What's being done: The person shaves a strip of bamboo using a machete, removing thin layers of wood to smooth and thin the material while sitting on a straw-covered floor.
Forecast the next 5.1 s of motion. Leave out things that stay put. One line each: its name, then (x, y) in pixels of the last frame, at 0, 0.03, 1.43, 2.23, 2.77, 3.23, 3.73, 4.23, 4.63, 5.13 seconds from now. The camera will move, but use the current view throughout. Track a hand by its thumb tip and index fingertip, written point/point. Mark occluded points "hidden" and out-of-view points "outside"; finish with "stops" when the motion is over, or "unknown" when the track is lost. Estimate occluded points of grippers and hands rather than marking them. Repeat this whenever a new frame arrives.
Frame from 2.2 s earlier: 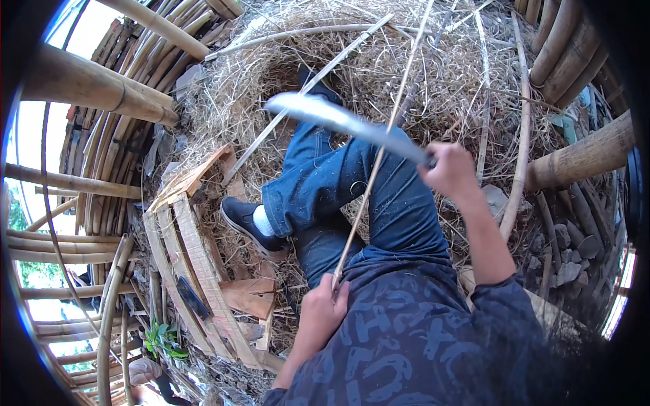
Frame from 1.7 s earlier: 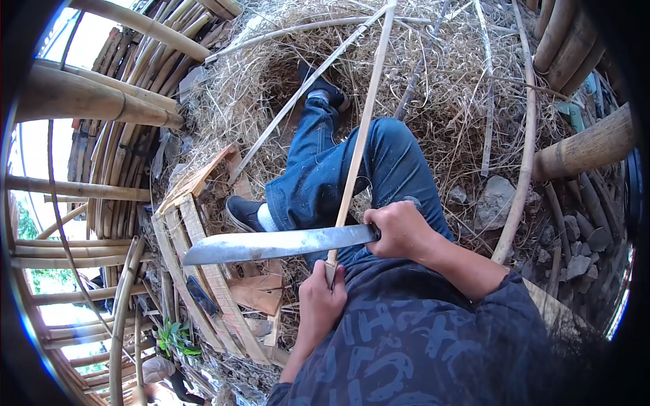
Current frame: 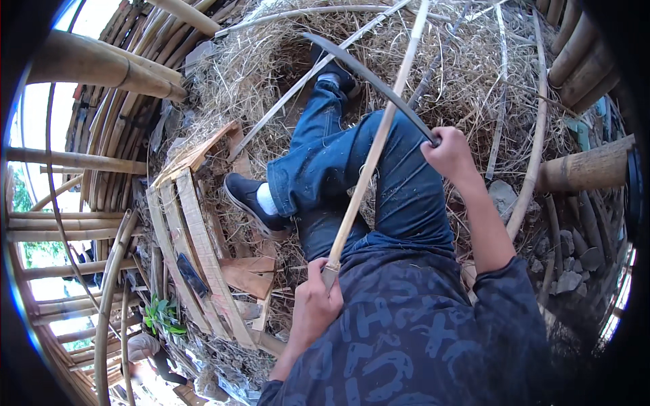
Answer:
machete with black handle: (384, 90) (386, 90) (419, 86) (405, 129) (416, 110) (377, 145) (389, 73) (396, 88) (416, 103) (433, 107)
thin pale bamboo strip: (380, 140) (382, 139) (401, 146) (395, 150) (393, 157) (378, 148) (377, 152) (386, 155) (387, 166) (390, 168)
left hand: (334, 273)/(324, 261) (337, 272)/(326, 260) (369, 291)/(344, 300) (365, 290)/(342, 299) (363, 289)/(343, 298) (359, 290)/(342, 299) (366, 295)/(352, 300) stops
right hand: (421, 148)/(426, 146) (423, 148)/(426, 146) (435, 159)/(438, 139) (440, 190)/(435, 166) (429, 179)/(426, 159) (426, 181)/(434, 169) (425, 128)/(436, 130) (441, 152)/(443, 141) (451, 164)/(457, 155) (455, 167)/(461, 155)

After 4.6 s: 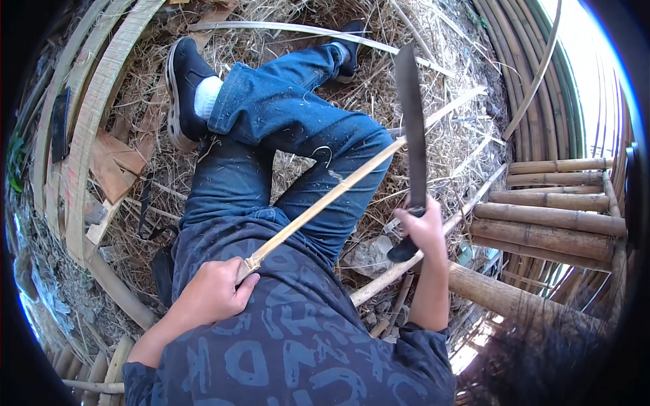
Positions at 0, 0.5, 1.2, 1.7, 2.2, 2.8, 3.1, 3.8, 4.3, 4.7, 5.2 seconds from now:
machete with black handle: (415, 147) (423, 161) (424, 158) (364, 175) (395, 159) (376, 164) (355, 165) (301, 189) (300, 184) (287, 203) (279, 208)
thin pale bamboo strip: (364, 171) (361, 172) (358, 170) (338, 166) (344, 155) (340, 153) (336, 153) (318, 140) (312, 143) stops
left hand: (258, 279)/(240, 279) (255, 279)/(239, 279) (255, 278)/(238, 275) (255, 273)/(236, 272) (264, 263)/(239, 264) (263, 262)/(239, 264) (263, 262)/(239, 265) (260, 259)/(231, 265) (258, 257)/(232, 262) (259, 258)/(234, 261) (261, 258)/(238, 260)
right hand: (398, 208)/(408, 206) (399, 212)/(410, 208) (399, 217)/(410, 209) (372, 240)/(381, 228) (367, 228)/(375, 215) (360, 235)/(365, 215) (353, 245)/(355, 224) (331, 266)/(329, 240) (334, 260)/(330, 235) (333, 276)/(323, 252) (335, 281)/(325, 254)

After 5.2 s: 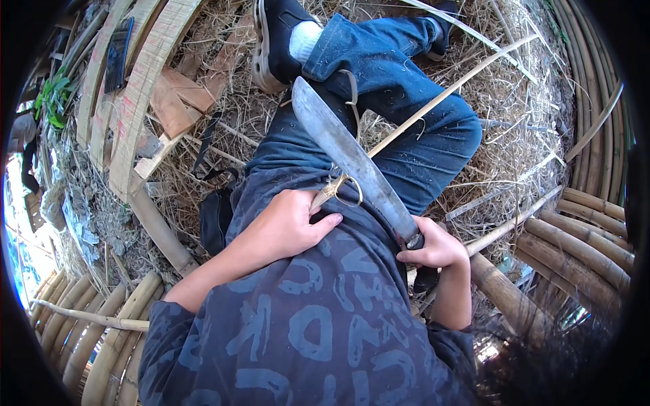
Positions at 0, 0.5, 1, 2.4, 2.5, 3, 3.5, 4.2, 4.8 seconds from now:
machete with black handle: (362, 171) (362, 173) (391, 167) (329, 108) (321, 112) (318, 101) (496, 125) (535, 198) (326, 162)
thin pale bamboo strip: (418, 115) (415, 118) (415, 121) (455, 135) (453, 138) (450, 137) (440, 125) (465, 113) (452, 108)
left hand: (338, 219)/(311, 217) (339, 219)/(314, 213) (338, 218)/(310, 214) (351, 212)/(347, 191) (346, 212)/(345, 192) (340, 214)/(335, 195) (344, 207)/(322, 196) (354, 218)/(325, 199) (346, 215)/(329, 200)
right hand: (402, 258)/(397, 228) (406, 258)/(396, 222) (412, 250)/(416, 213) (371, 205)/(374, 185) (369, 204)/(369, 185) (368, 187)/(369, 178) (426, 160)/(426, 155) (495, 209)/(517, 212) (399, 169)/(410, 171)

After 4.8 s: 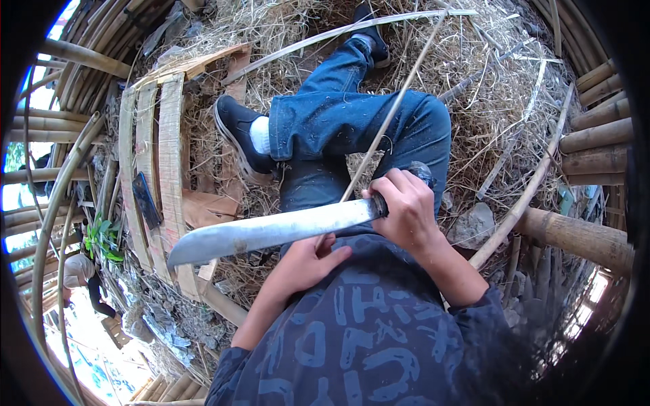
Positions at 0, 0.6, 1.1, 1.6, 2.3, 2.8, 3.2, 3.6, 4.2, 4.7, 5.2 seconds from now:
machete with black handle: (310, 221) (310, 207) (423, 76) (326, 190) (383, 73) (468, 40) (458, 48) (362, 149) (518, 140) (446, 152) (459, 155)
thin pale bamboo strip: (391, 115) (388, 122) (394, 129) (382, 120) (392, 103) (413, 104) (410, 100) (403, 91) (432, 86) (425, 48) (445, 56)
left hand: (350, 251)/(335, 245) (355, 247)/(337, 228) (346, 260)/(328, 253) (341, 252)/(320, 247) (335, 258)/(319, 253) (318, 275)/(308, 270) (320, 272)/(308, 264) (312, 268)/(300, 260) (318, 260)/(305, 251) (331, 254)/(315, 236) (345, 262)/(332, 240)
right hand: (371, 195)/(380, 192) (380, 174)/(391, 179) (465, 127)/(470, 126) (390, 170)/(394, 166) (435, 121)/(442, 118) (499, 90)/(502, 90) (497, 90)/(499, 89) (434, 128)/(439, 126) (510, 147)/(511, 153) (437, 162)/(439, 165) (445, 165)/(447, 172)

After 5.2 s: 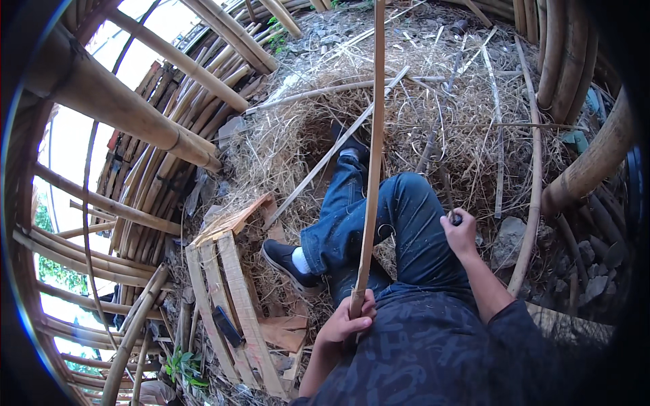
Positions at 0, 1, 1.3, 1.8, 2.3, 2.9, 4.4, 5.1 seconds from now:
machete with black handle: (450, 201) (360, 259) (375, 192) (381, 163) (363, 197) (363, 211) (415, 157) (418, 148)
thin pale bamboo strip: (376, 152) (395, 166) (400, 169) (406, 163) (387, 171) (396, 168) (414, 190) (410, 206)
left hand: (371, 320)/(362, 310) (400, 319)/(381, 309) (402, 326)/(385, 316) (396, 330)/(381, 320) (390, 333)/(377, 323) (390, 329)/(378, 320) (375, 326)/(366, 319) (363, 324)/(355, 320)
right hand: (443, 216)/(449, 220) (419, 242)/(424, 229) (441, 188)/(446, 181) (444, 194)/(448, 186) (424, 195)/(426, 184) (421, 224)/(427, 217) (449, 188)/(455, 185) (441, 189)/(448, 189)

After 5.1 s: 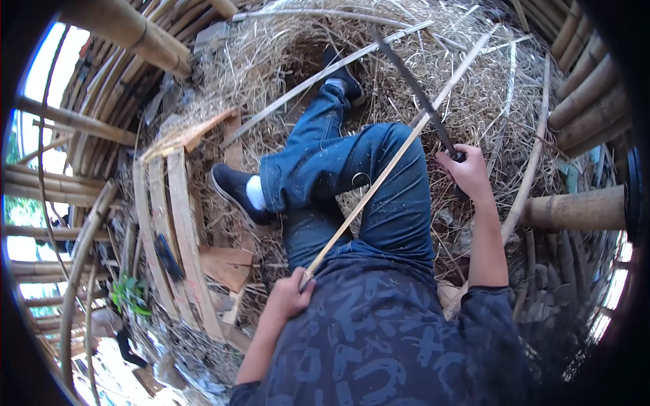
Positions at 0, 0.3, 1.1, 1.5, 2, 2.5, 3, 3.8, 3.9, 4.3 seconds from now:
machete with black handle: (425, 104) (441, 146) (446, 130) (447, 144) (425, 151) (439, 150) (445, 147) (441, 153) (441, 159) (428, 166)
thin pale bamboo strip: (394, 162) (400, 181) (395, 184) stops
left hand: (315, 282)/(307, 275) (320, 274)/(313, 270) (318, 268)/(316, 264) stops
right hand: (437, 157)/(443, 160) (435, 187)/(443, 187) (448, 174)/(454, 175) (439, 186)/(444, 183) (438, 198)/(443, 198) (442, 193)/(444, 194) (444, 194)/(447, 193) (445, 201)/(449, 199) (440, 204)/(444, 203) (438, 212)/(442, 212)

